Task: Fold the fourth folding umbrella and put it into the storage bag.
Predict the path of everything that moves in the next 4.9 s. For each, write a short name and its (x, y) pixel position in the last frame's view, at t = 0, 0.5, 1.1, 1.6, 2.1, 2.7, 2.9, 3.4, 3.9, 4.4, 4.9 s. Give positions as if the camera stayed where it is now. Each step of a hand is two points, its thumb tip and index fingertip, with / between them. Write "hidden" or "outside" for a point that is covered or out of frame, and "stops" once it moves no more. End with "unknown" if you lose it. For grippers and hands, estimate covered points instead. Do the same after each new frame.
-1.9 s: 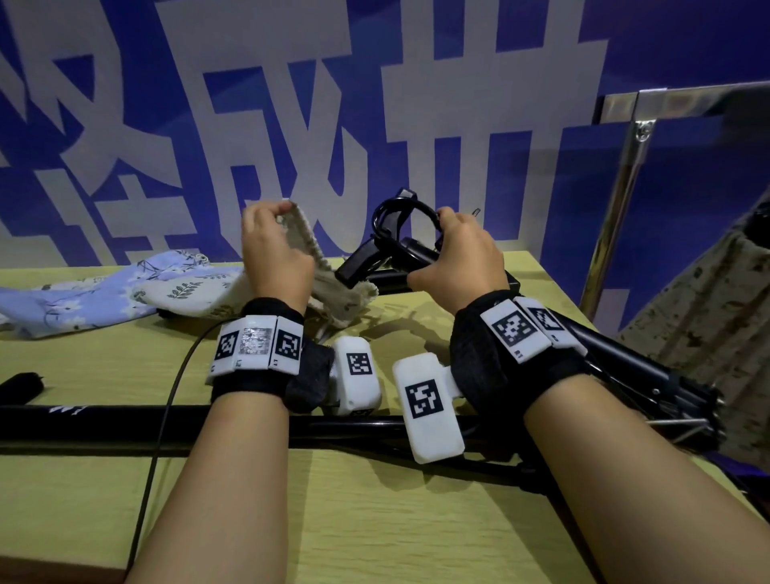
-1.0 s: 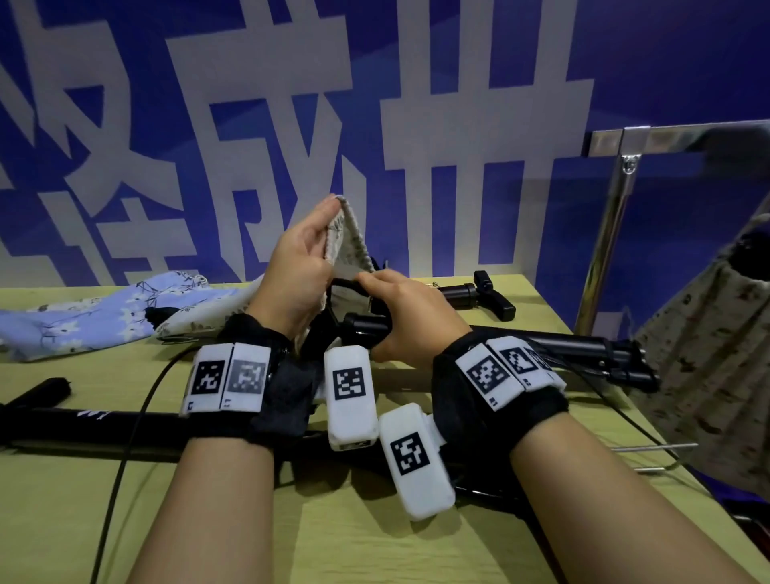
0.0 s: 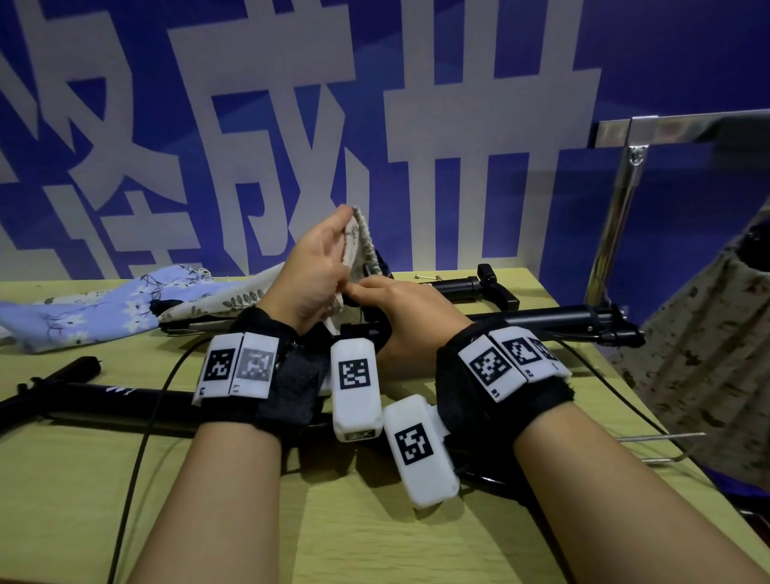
black hand pump (folding umbrella): (481, 323) (510, 341) (516, 329) (519, 334) (507, 323) (493, 302) (485, 284) (487, 265) (483, 264) (481, 255) (488, 264)
white leaf-print drawstring bag: (265, 293) (290, 312) (366, 275) (375, 279) (369, 280) (365, 267) (360, 251) (356, 219) (353, 208) (348, 210) (360, 234)
left hand: (346, 275)/(345, 211) (372, 292)/(410, 220) (353, 244)/(347, 260) (393, 273)/(385, 286) (390, 272)/(373, 284) (372, 265)/(371, 277) (360, 246)/(360, 257) (418, 290)/(359, 188) (368, 237)/(376, 202) (333, 259)/(335, 236) (434, 279)/(432, 281)
right hand: (345, 358)/(333, 291) (384, 331)/(379, 288) (398, 282)/(408, 247) (380, 296)/(395, 266) (369, 304)/(395, 244) (502, 337)/(497, 309) (496, 315)/(493, 292) (498, 291)/(501, 272) (497, 289)/(498, 269) (493, 284)/(497, 269) (502, 280)/(502, 262)

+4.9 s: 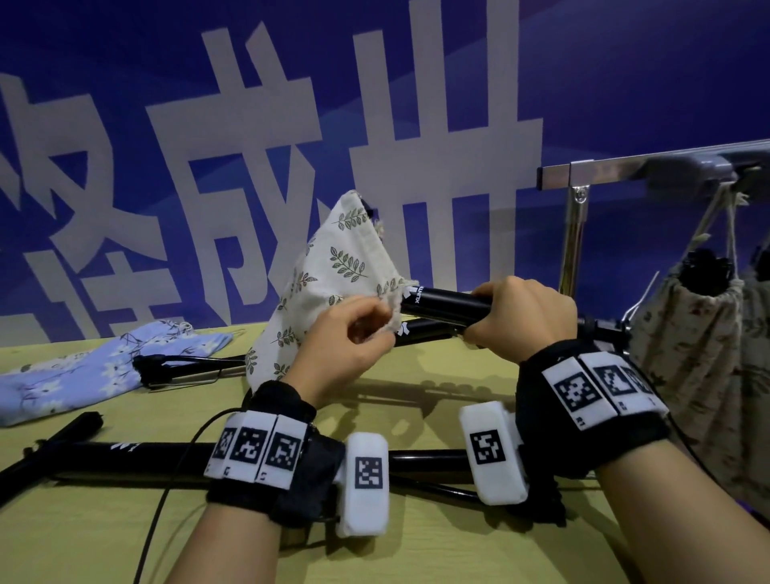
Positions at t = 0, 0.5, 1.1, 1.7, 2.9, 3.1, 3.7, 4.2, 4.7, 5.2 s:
black hand pump (folding umbrella): (451, 306) (429, 312) (432, 320) (435, 322) (432, 325) (434, 326) (433, 316) (498, 233) (715, 202) outside
white leaf-print drawstring bag: (325, 289) (305, 332) (309, 343) (316, 336) (321, 340) (282, 337) (274, 308) (272, 170) (420, 13) (416, 152)
left hand: (398, 327)/(398, 327) (317, 267)/(263, 281) (284, 301)/(293, 299) (341, 316)/(351, 318) (326, 269)/(341, 271) (386, 297)/(401, 298) (387, 326)/(385, 289) (447, 213)/(476, 176) (677, 179)/(747, 99) (633, 227)/(623, 200)
right hand: (465, 320)/(465, 302) (455, 301)/(445, 291) (465, 306)/(454, 302) (469, 306)/(455, 303) (460, 305)/(449, 307) (461, 311)/(447, 311) (451, 323)/(443, 304) (516, 265)/(511, 232) (644, 234)/(673, 246) outside/(754, 223)

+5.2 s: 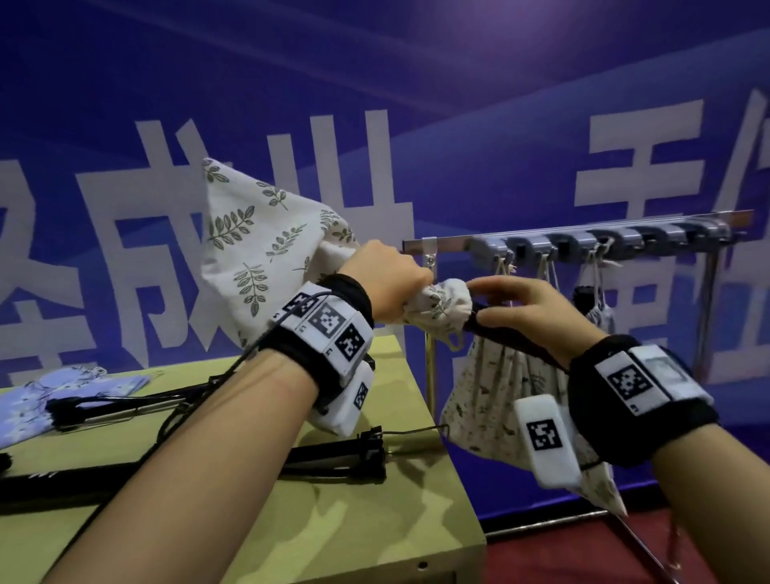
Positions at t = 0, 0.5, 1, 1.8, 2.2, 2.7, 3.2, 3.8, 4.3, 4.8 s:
black hand pump (folding umbrella): (481, 319) (488, 196) (688, 29) (600, 268) (541, 314) (539, 357) (564, 372) (580, 411) hidden hidden
white leaf-print drawstring bag: (289, 247) (375, 280) (608, 239) (605, 419) (584, 448) (581, 471) (582, 515) (556, 542) (533, 523) (537, 507)
left hand: (415, 293)/(414, 277) (430, 250)/(421, 242) (614, 179)/(616, 162) (621, 362)/(609, 338) (581, 378)/(571, 352) (541, 412)/(534, 363) (529, 398)/(553, 407) (565, 421)/(568, 436) (529, 413)/(534, 417) (517, 393)/(527, 406)
right hand: (473, 319)/(460, 294) (591, 262)/(606, 260) (658, 260)/(669, 255) (642, 353)/(641, 351) (608, 352)/(594, 340) (613, 379)/(576, 364) (599, 387)/(580, 381) (580, 399)/(579, 407) (560, 408)/(557, 426) (555, 425)/(543, 390)

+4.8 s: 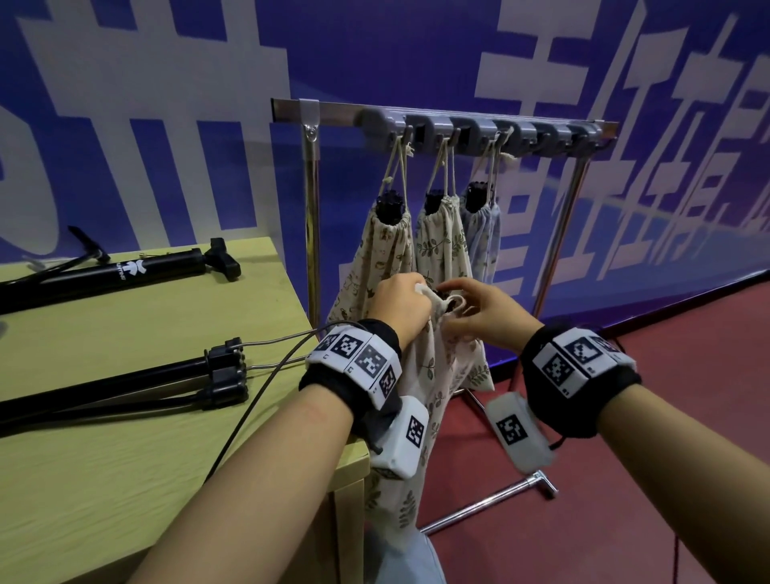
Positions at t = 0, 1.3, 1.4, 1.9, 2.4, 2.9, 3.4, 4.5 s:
black hand pump (folding umbrella): hidden hidden hidden hidden (420, 325) (459, 342) (429, 348) (489, 338)
white leaf-print drawstring bag: (421, 403) (486, 412) (485, 413) (466, 441) (460, 433) (453, 440) (442, 432) (459, 402)
left hand: (409, 292)/(419, 305) (445, 365)/(439, 365) (435, 371)/(431, 369) (451, 342)/(447, 352) (403, 348)/(404, 341) (443, 363)/(416, 369) (391, 367)/(381, 362) (436, 336)/(414, 346)
right hand: (443, 323)/(434, 289) (494, 248)/(499, 252) (497, 245)/(506, 249) (528, 227)/(513, 246) (485, 234)/(467, 267) (449, 285)/(451, 323) (465, 262)/(455, 300) (511, 252)/(499, 279)

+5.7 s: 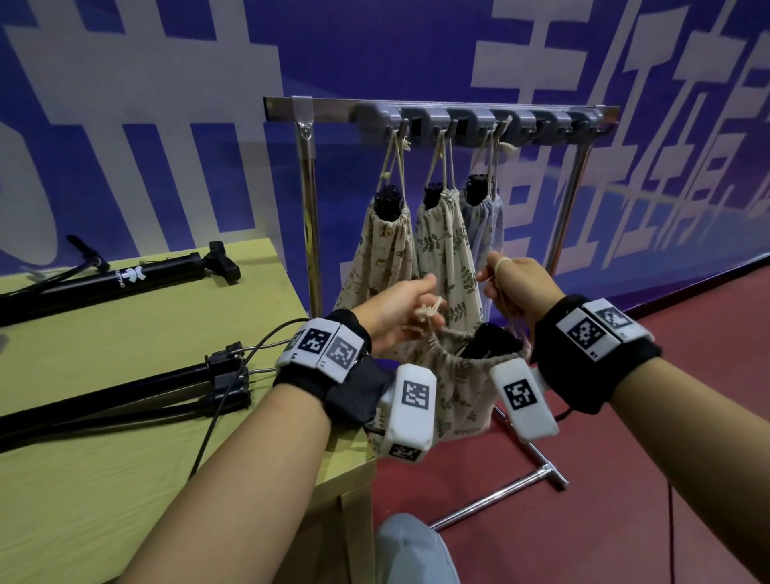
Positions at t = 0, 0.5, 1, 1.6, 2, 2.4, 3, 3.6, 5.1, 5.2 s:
black hand pump (folding umbrella): (491, 341) (470, 331) (468, 316) (465, 327) (460, 345) (432, 354) (442, 353) (456, 336) (489, 293) (508, 261)
white leaf-print drawstring bag: (460, 388) (449, 420) (448, 366) (449, 400) (450, 408) (429, 410) (444, 439) (454, 396) (504, 357) (523, 327)
left hand: (433, 276)/(454, 305) (416, 245)/(447, 289) (413, 281)/(424, 258) (435, 287)/(431, 278) (435, 273)/(428, 293) (404, 253)/(394, 282) (452, 270)/(425, 308) (433, 260)/(425, 267) (503, 218)/(501, 224) (515, 188)/(513, 190)
right hand: (492, 250)/(479, 278) (509, 233)/(490, 275) (505, 260)/(496, 265) (483, 256)/(470, 265) (467, 299)/(467, 321) (422, 339)/(446, 355) (434, 327)/(447, 340) (474, 264)/(468, 263) (485, 270)/(486, 262) (506, 245)/(514, 243)

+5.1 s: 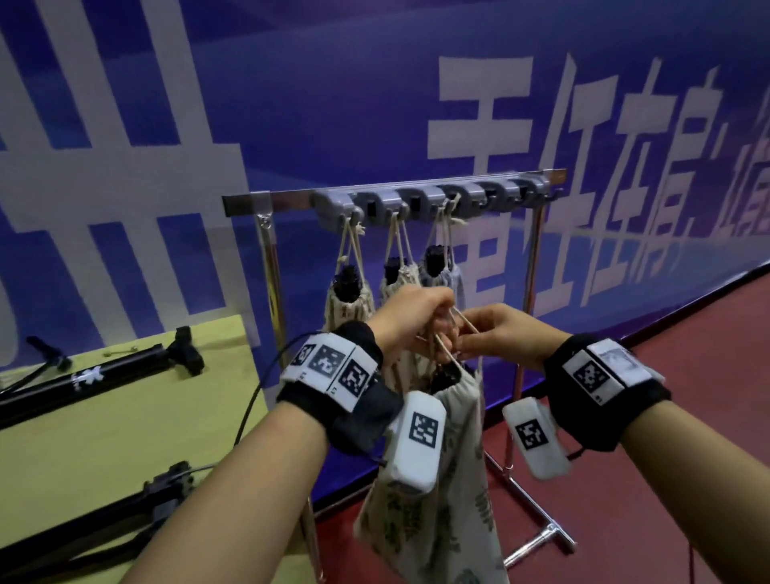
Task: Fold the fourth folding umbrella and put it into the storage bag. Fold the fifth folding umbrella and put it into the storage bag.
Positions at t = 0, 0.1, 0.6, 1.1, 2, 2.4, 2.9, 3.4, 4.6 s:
black hand pump (folding umbrella): (445, 377) (463, 342) (514, 280) (503, 268) (487, 252) (487, 252) (487, 252) (487, 252) hidden
white leaf-print drawstring bag: (443, 476) (459, 442) (539, 362) (525, 309) (512, 316) (482, 323) (482, 323) (482, 323) hidden
left hand: (450, 304)/(444, 315) (459, 274)/(454, 281) (493, 248)/(498, 249) (477, 225)/(484, 219) (460, 257)/(475, 239) (436, 246)/(454, 227) (334, 215)/(354, 199) (108, 229)/(134, 213) outside
right hand: (438, 356)/(440, 346) (458, 327)/(465, 324) (515, 256)/(513, 265) (501, 213)/(493, 219) (503, 241)/(502, 240) (510, 235)/(504, 233) (395, 227)/(389, 229) (217, 251)/(199, 254) outside

